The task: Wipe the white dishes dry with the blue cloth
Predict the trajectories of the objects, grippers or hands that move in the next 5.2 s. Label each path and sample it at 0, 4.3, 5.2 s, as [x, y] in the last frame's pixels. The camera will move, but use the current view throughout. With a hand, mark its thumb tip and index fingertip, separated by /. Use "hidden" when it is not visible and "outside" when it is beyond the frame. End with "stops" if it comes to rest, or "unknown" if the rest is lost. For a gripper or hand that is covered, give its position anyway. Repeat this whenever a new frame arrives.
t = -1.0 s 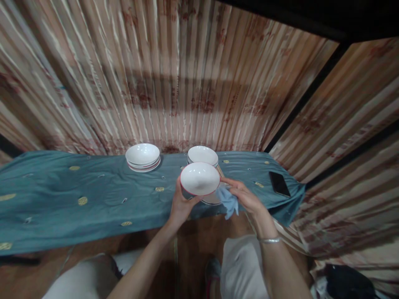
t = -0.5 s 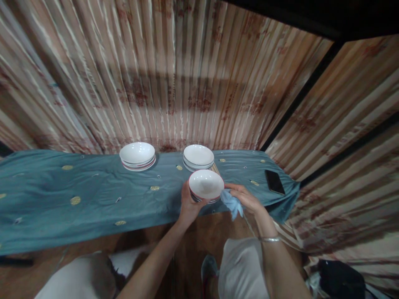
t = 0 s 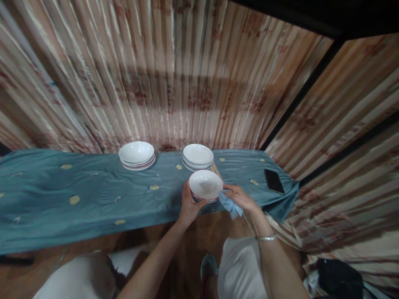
small white bowl: [137, 152] [148, 191] [148, 190]
light blue cloth: [231, 204] [163, 219] [151, 194]
right hand: [224, 194]/[216, 191] [158, 203]/[158, 199] [150, 199]/[143, 197]

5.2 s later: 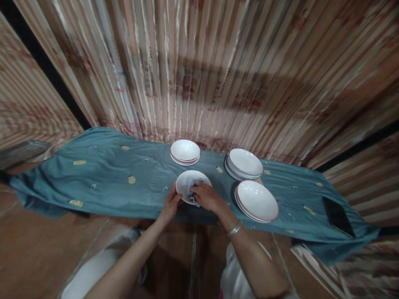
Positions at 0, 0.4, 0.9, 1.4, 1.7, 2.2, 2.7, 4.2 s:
light blue cloth: [195, 190] [186, 194] [183, 178] [199, 180] [205, 187] [201, 199] [184, 189] [191, 192]
left hand: [182, 193]/[179, 180] [182, 191]/[180, 180] [183, 191]/[180, 179] [184, 191]/[180, 178] [186, 190]/[182, 177] [186, 190]/[182, 177] [181, 184]/[183, 177] [188, 188]/[183, 177]
right hand: [195, 195]/[187, 191] [187, 193]/[177, 194] [184, 186]/[177, 175] [205, 179]/[200, 173] [211, 187]/[207, 184] [204, 201]/[202, 203] [187, 194]/[178, 185] [192, 194]/[186, 196]

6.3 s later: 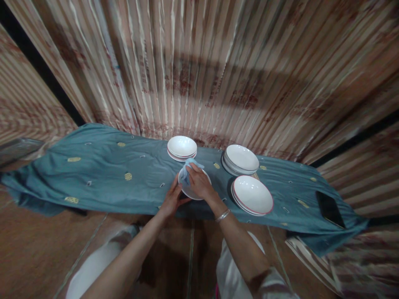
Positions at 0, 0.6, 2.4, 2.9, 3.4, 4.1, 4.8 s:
light blue cloth: [188, 170] [203, 182] [183, 173] [192, 176] [195, 187] [188, 181] [198, 189]
right hand: [190, 176]/[184, 168] [208, 181]/[205, 180] [184, 185]/[177, 173] [190, 184]/[187, 178] [193, 186]/[195, 192] [187, 185]/[181, 183] [195, 186]/[198, 194]

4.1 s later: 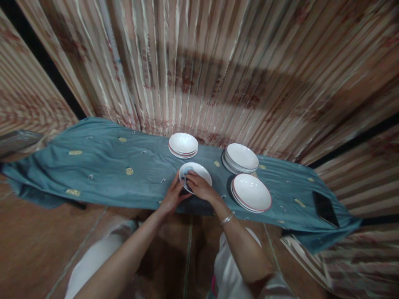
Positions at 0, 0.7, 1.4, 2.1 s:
light blue cloth: [189, 178] [198, 185] [187, 178] [197, 177]
right hand: [187, 181]/[182, 179] [195, 182]/[198, 191] [185, 180]/[179, 175] [196, 181]/[195, 183]

